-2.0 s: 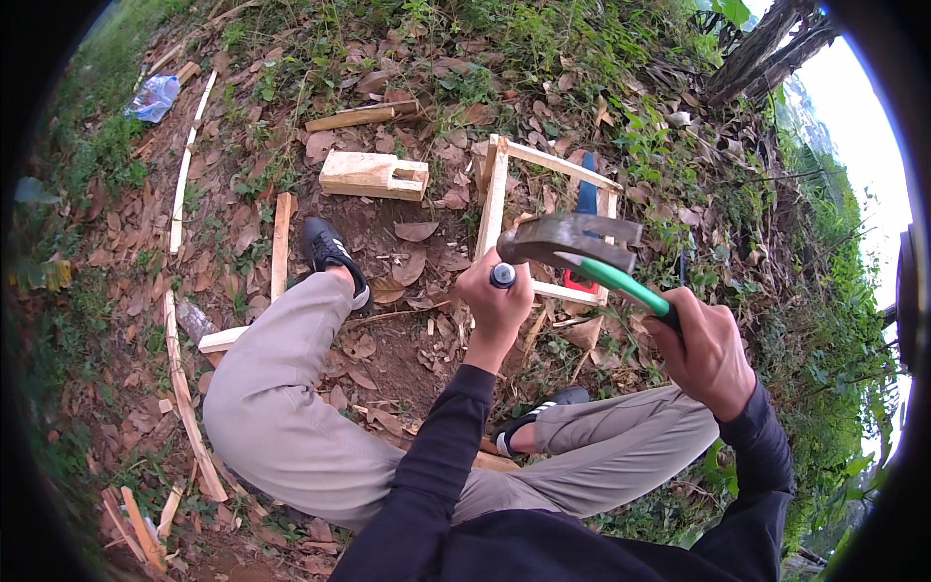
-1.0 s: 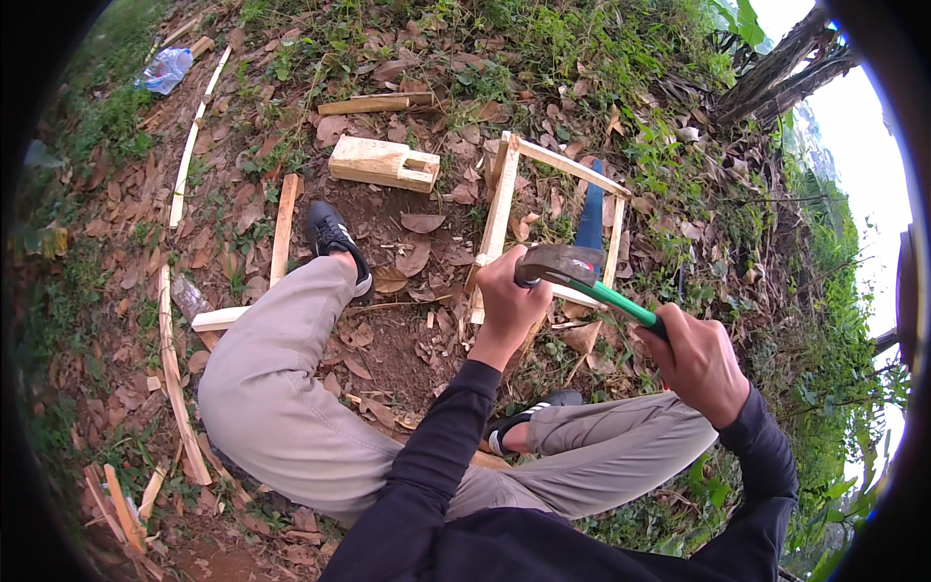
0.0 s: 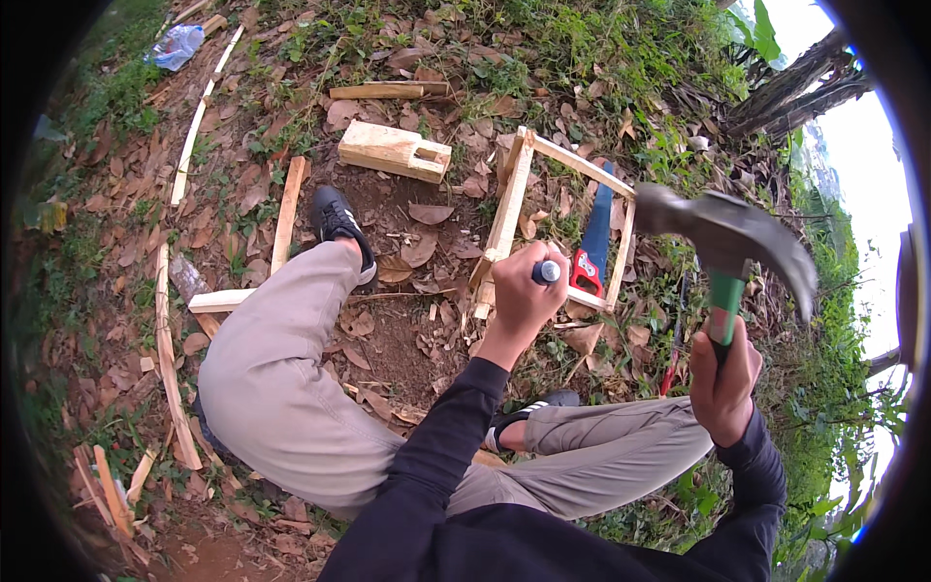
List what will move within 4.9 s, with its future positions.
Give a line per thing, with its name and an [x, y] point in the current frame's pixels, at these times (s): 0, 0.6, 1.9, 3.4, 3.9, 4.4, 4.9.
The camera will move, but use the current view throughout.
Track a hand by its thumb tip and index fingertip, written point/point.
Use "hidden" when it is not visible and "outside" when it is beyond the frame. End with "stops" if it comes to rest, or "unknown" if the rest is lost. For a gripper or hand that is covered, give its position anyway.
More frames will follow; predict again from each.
claw hammer with green handle: [724, 298] [737, 302] [596, 248] [509, 237] [505, 234] [505, 234] [501, 245]
chisel with blue handle: [545, 272] [552, 274] [579, 298] [488, 244] [478, 248] [481, 273] [483, 322]
small slatted wooden chair frame: [550, 218] [550, 218] [534, 231] [525, 225] [525, 214] [523, 214] [520, 222]
left hand: [556, 252]/[544, 274] [560, 258]/[548, 280] [583, 271]/[567, 291] [470, 145]/[478, 199] [459, 151]/[463, 200] [454, 202]/[459, 254] [447, 316]/[463, 350]
right hand: [679, 343]/[693, 342] [683, 345]/[697, 347] [576, 289]/[588, 283] [504, 279]/[528, 279] [501, 271]/[526, 271] [498, 276]/[520, 277] [492, 285]/[516, 289]

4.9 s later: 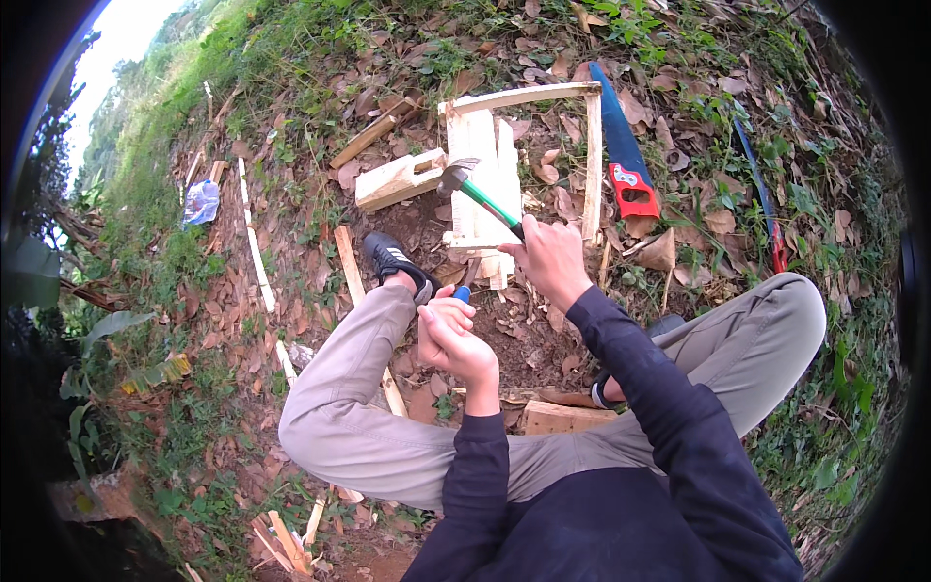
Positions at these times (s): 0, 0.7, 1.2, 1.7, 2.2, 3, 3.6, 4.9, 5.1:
claw hammer with green handle: [492, 207] [453, 128] [465, 128] [492, 125] [550, 125] [568, 102] [579, 83] [531, 83] [486, 138]
chisel with blue handle: [461, 295] [452, 317] [418, 240] [395, 315] [399, 321] [391, 319] [405, 309] [381, 317] [351, 348]
small slatted wooden chair frame: [502, 175] [521, 164] [529, 171] [546, 174] [566, 183] [536, 193] [532, 179] [563, 149] [565, 131]
left hand: [418, 307]/[458, 328] [446, 277]/[469, 307] [352, 206]/[375, 229] [313, 326]/[345, 357] [328, 322]/[347, 346] [308, 325]/[329, 355] [312, 314]/[334, 353] [293, 339]/[330, 367] [275, 376]/[310, 401]
right hand: [504, 247]/[531, 237] [447, 179]/[477, 158] [460, 176]/[482, 162] [481, 173]/[507, 164] [538, 165]/[553, 159] [564, 149]/[564, 141] [578, 133]/[574, 127] [534, 147]/[552, 133] [513, 174]/[520, 160]

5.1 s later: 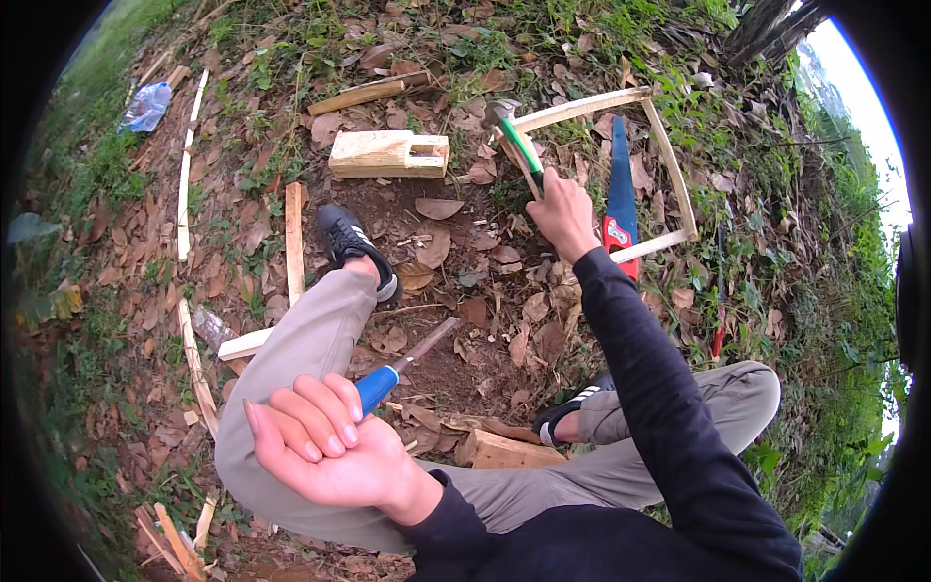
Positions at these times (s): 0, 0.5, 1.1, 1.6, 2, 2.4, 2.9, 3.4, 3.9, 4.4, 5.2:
claw hammer with green handle: [522, 151] [394, 192] [427, 138] [569, 190] [595, 196] [605, 188] [635, 302] [626, 300] [621, 300] [619, 298] [603, 296]
chisel with blue handle: [380, 383] outside hidden [313, 324] [441, 165] [486, 122] [494, 230] [502, 249] [499, 243] [497, 249] [500, 258]
small slatted wooden chair frame: [589, 175] [484, 213] [560, 252] [496, 213] [506, 216] [520, 214] stops
left hand: [242, 410]/[305, 456] outside unknown
right hand: [536, 198]/[548, 187] [422, 222]/[431, 209] [424, 212]/[426, 230] [540, 214]/[560, 229] [562, 226]/[580, 234] [593, 226]/[601, 238] [612, 315]/[603, 340] [609, 314]/[599, 343] [604, 315]/[595, 346] [605, 314]/[591, 342] [589, 315]/[576, 342]

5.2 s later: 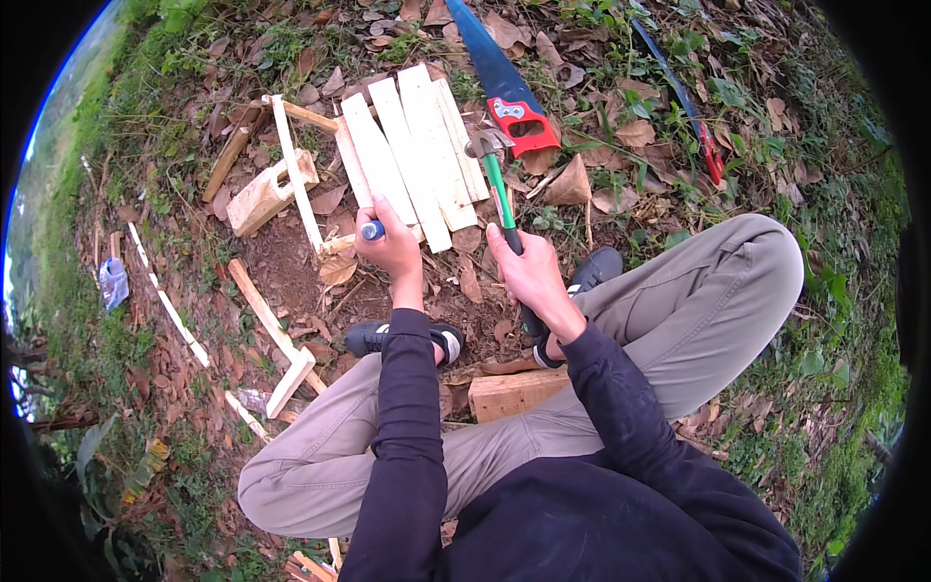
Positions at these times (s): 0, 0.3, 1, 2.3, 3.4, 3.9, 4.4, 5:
claw hammer with green handle: [502, 199] [504, 228] [507, 246] [511, 226] [506, 147] [761, 515] [609, 273] [487, 130]
chisel with blue handle: [372, 230] [398, 227] [424, 211] [429, 205] [421, 209] [421, 207] [426, 202] [414, 211]
left hand: [375, 196]/[390, 222] [403, 200]/[409, 220] [419, 191]/[421, 208] [426, 191]/[428, 201] [420, 195]/[422, 203] [417, 192]/[420, 204] [421, 190]/[423, 199] [407, 189]/[409, 210]
right hand: [491, 232]/[500, 263] [501, 264]/[522, 271] [495, 289]/[517, 287] [489, 295]/[509, 288] [481, 272]/[511, 284] [503, 334]/[507, 298] [461, 281]/[483, 284] [500, 165]/[524, 168]

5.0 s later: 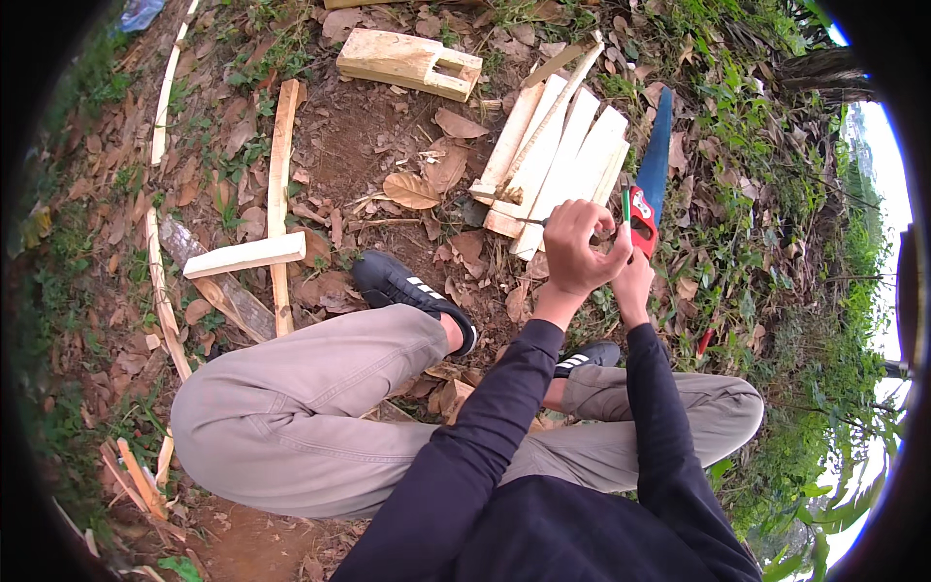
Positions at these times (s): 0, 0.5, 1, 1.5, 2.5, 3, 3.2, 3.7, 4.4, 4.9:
claw hammer with green handle: [627, 208] [565, 165] [561, 165] [558, 157] stops
chisel with blue handle: [599, 236] [576, 241] [552, 247] [568, 212] [564, 229] [552, 230] [553, 227] [559, 230] [556, 228] [540, 244]
small slatted wooden chair frame: [550, 148] [550, 150] [546, 160] [535, 166] [524, 165] [527, 166] stops
left hand: [612, 218]/[595, 231] [624, 220]/[597, 235] [595, 262]/[578, 288] [593, 140]/[569, 166] [545, 207]/[545, 248] [532, 211]/[535, 248] [533, 210]/[535, 246] [539, 212]/[541, 250] [535, 206]/[538, 244] [552, 204]/[548, 237]
right hand: [617, 240]/[622, 253] [556, 196]/[578, 210] [550, 192]/[572, 204] [544, 188]/[563, 197] stops

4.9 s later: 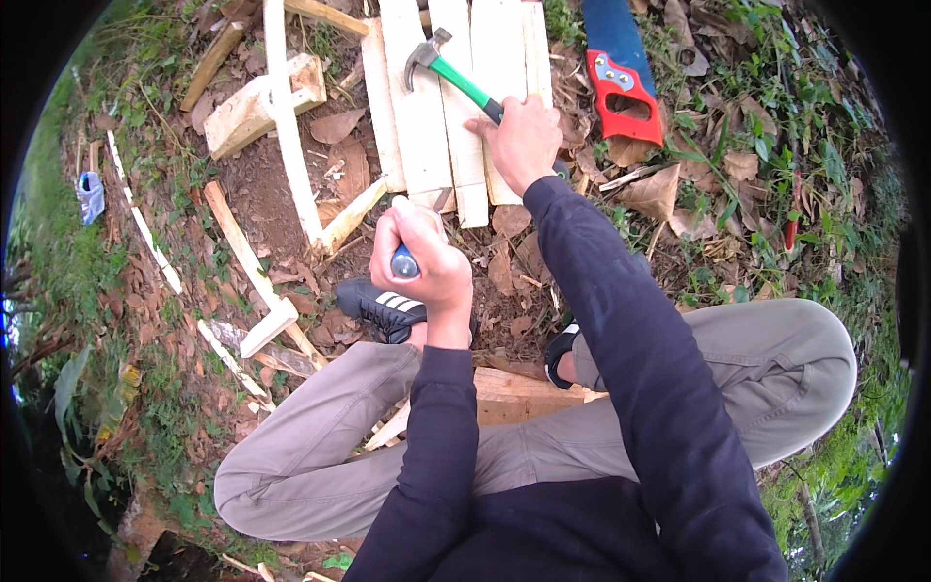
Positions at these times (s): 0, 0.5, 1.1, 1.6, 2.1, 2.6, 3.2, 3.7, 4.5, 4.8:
claw hammer with green handle: [461, 83] [594, 179] [617, 351] [549, 287] [692, 544] [551, 313] [820, 511] [694, 364] [820, 460] [725, 378]
chisel with blue handle: [407, 259] [426, 217] [463, 195] [466, 200] [475, 194] [476, 189] [414, 175] [467, 187] [473, 186] [476, 185]
small slatted wooden chair frame: [431, 113] [433, 78] stops
left hand: [395, 199]/[427, 235] [436, 173]/[439, 209] [466, 162]/[465, 184] [464, 163]/[463, 194] [471, 159]/[468, 186] [473, 158]/[470, 188] [419, 149]/[429, 180] [462, 153]/[459, 182] stops
right hand: [475, 125]/[508, 117] [590, 227]/[592, 263] [571, 380]/[594, 365] [563, 370]/[606, 360] [564, 475]/[597, 443] [571, 354]/[599, 355] [618, 474]/[636, 406] [611, 408]/[634, 385] [674, 486]/[670, 423] [623, 393]/[637, 367]

